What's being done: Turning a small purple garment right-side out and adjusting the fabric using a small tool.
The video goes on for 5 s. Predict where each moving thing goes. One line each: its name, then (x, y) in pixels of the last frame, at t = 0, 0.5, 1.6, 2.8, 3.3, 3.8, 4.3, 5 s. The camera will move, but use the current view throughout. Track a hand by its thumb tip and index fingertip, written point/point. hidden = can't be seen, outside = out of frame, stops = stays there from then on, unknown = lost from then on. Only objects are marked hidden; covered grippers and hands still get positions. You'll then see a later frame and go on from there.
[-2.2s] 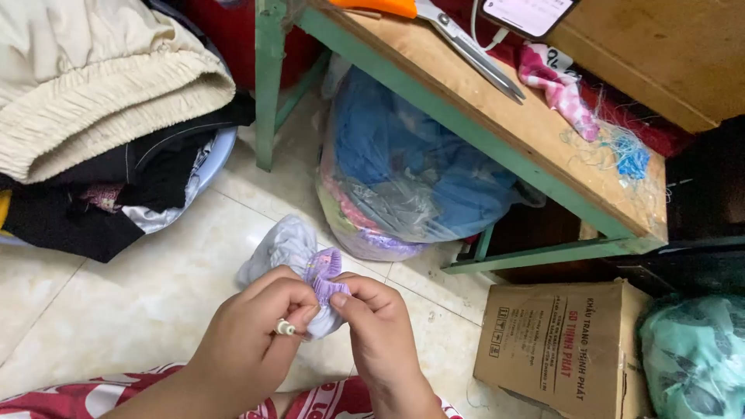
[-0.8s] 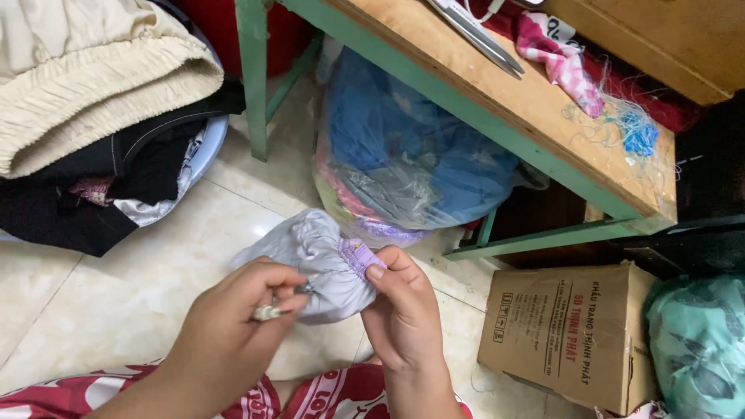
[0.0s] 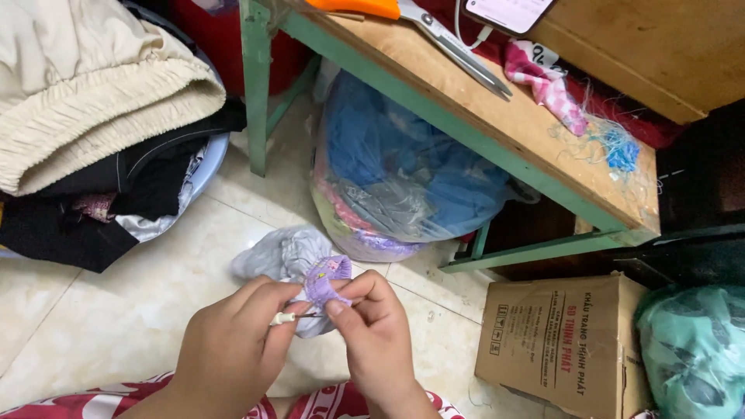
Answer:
small purple garment: (303, 270) (315, 287) (304, 285) (287, 263) (328, 305) (326, 308) (306, 341) (294, 341)
white-handled seam ripper: (286, 318) (282, 318) (282, 344) (271, 302) (277, 317) (282, 333) (242, 313) (238, 293)
left hand: (289, 330)/(294, 290) (281, 327)/(290, 309) (293, 354)/(302, 353) (268, 318)/(295, 297) (303, 362)/(311, 334) (311, 345)/(311, 307) (292, 319)/(290, 324) (282, 310)/(286, 304)
right hand: (333, 310)/(342, 304) (342, 302)/(345, 297) (355, 300)/(356, 294) (333, 332)/(343, 335) (340, 325)/(360, 347) (327, 330)/(350, 349) (337, 323)/(364, 343) (339, 324)/(364, 342)

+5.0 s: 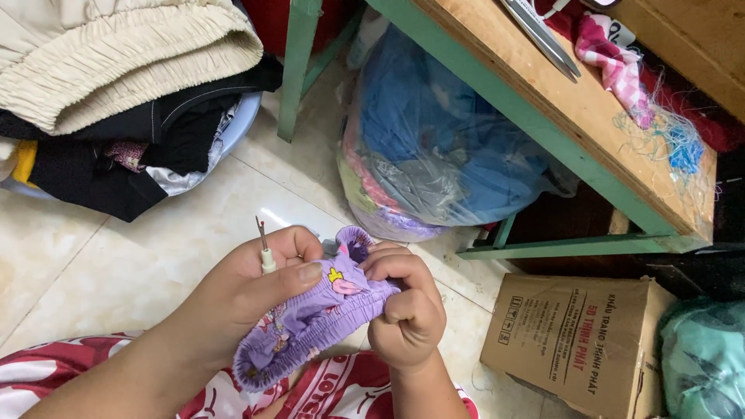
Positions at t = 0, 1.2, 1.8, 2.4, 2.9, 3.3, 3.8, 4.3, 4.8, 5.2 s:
small purple garment: (320, 310) (324, 325) (308, 296) (311, 301) (347, 264) (337, 276) (338, 261) (338, 260) (339, 261) (345, 263)
white-handled seam ripper: (267, 256) (278, 288) (280, 244) (297, 285) (315, 330) (285, 292) (300, 317) (337, 297) (337, 288) (346, 286)
left hand: (310, 277)/(313, 271) (325, 307)/(343, 303) (315, 266)/(333, 266) (307, 243)/(306, 269) (345, 308)/(345, 280) (331, 300)/(334, 305) (332, 306)/(332, 309) (327, 312)/(334, 280) (325, 307)/(334, 273) (331, 297)/(341, 285)
right hand: (365, 297)/(392, 318) (353, 317)/(379, 324) (347, 311)/(352, 271) (380, 272)/(363, 268) (394, 268)/(370, 258) (372, 296)/(351, 285) (360, 313)/(351, 291) (377, 298)/(366, 283) (374, 302)/(364, 281) (380, 298)/(364, 281)

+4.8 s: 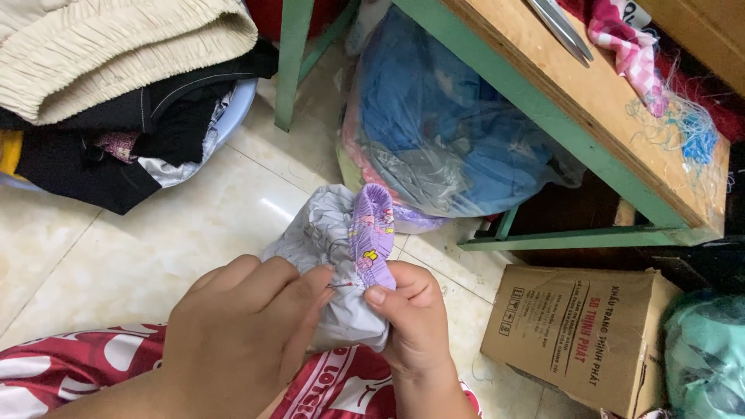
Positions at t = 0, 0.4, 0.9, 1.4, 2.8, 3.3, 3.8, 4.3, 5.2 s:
small purple garment: (338, 256) (344, 258) (342, 254) (328, 251) (336, 258) (338, 258) (338, 256) (342, 253) (335, 274)
white-handled seam ripper: (335, 286) (345, 284) (323, 295) (318, 286) hidden hidden hidden (324, 301) (295, 275)
left hand: (322, 306)/(331, 271) (329, 296)/(339, 283) (333, 306)/(343, 276) (328, 300)/(331, 303) (325, 303)/(328, 282) (331, 296)/(338, 295) (326, 283)/(340, 301) (315, 306)/(334, 294) (303, 291)/(315, 277)
right hand: (373, 299)/(363, 277) (380, 295)/(363, 277) (369, 298)/(357, 277) (355, 313)/(346, 289) (372, 309)/(359, 274) (372, 310)/(358, 284) (374, 309)/(358, 275) (357, 310)/(348, 290) (349, 288)/(345, 278)

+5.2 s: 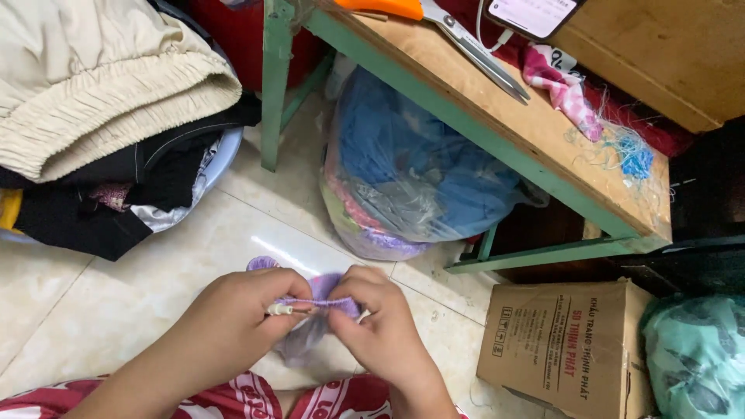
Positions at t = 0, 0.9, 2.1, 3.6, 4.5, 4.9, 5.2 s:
small purple garment: (320, 305) (330, 311) (322, 304) (319, 288) (321, 279) (323, 284) (317, 278)
left hand: (290, 323)/(302, 310) (314, 321)/(319, 308) (294, 350)/(314, 311) (311, 344)/(340, 294) (309, 342)/(339, 296) (305, 334)/(340, 301) (315, 334)/(334, 299)
right hand: (334, 318)/(329, 309) (335, 312)/(346, 299) (335, 310)/(340, 301) (346, 313)/(342, 303) (340, 313)/(341, 298) (346, 316)/(342, 303) (334, 320)/(332, 307)

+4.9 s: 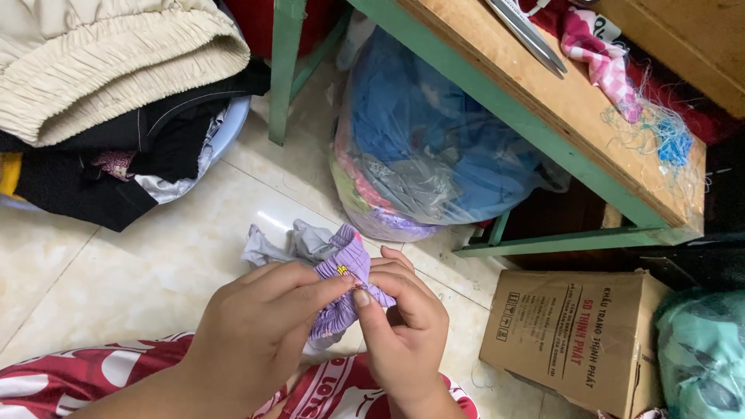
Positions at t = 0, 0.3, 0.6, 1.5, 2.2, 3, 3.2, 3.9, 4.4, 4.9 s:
small purple garment: (332, 265) (326, 259) (322, 257) (316, 288) (327, 273) (344, 244) (343, 248) (309, 323) (319, 259) (329, 262)
white-handled seam ripper: hidden hidden (323, 289) (272, 263) (281, 285) (317, 329) (323, 318) (300, 282) (310, 327) (290, 326)
left hand: (313, 316)/(350, 284) (323, 316)/(343, 282) (323, 304)/(330, 269) (312, 276)/(300, 253) (317, 287)/(329, 285) (332, 329)/(336, 286) (336, 329)/(331, 262) (321, 301)/(318, 315) (337, 313)/(334, 289) (320, 328)/(320, 329)
right hand: (355, 299)/(351, 286) (343, 303)/(341, 289) (334, 306)/(337, 296) (331, 299)/(333, 282) (354, 293)/(348, 282) (363, 296)/(356, 282) (365, 295)/(345, 280) (352, 319)/(348, 298) (362, 287)/(349, 277) (373, 277)/(363, 270)

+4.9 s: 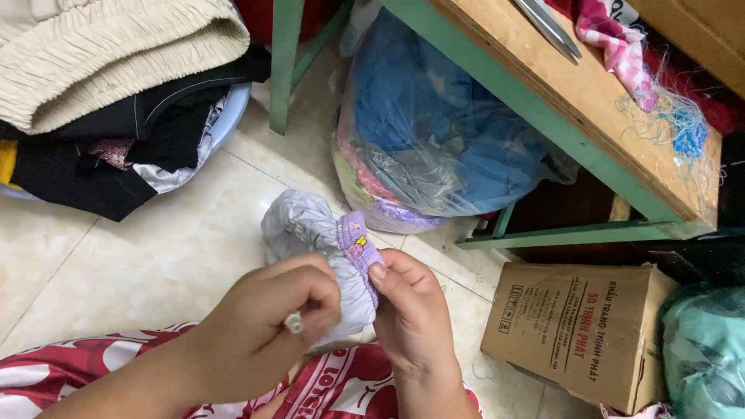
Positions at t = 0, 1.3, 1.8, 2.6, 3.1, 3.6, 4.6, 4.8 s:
small purple garment: (332, 256) (331, 232) stops
left hand: (324, 324)/(324, 325) (319, 313)/(341, 260) (326, 310)/(346, 264) stops
right hand: (377, 272)/(366, 265) (381, 281)/(368, 256) (380, 282)/(364, 249) (378, 279)/(361, 241) (377, 283)/(363, 246) (375, 280)/(359, 247) (374, 282)/(365, 252) (376, 282)/(365, 251)

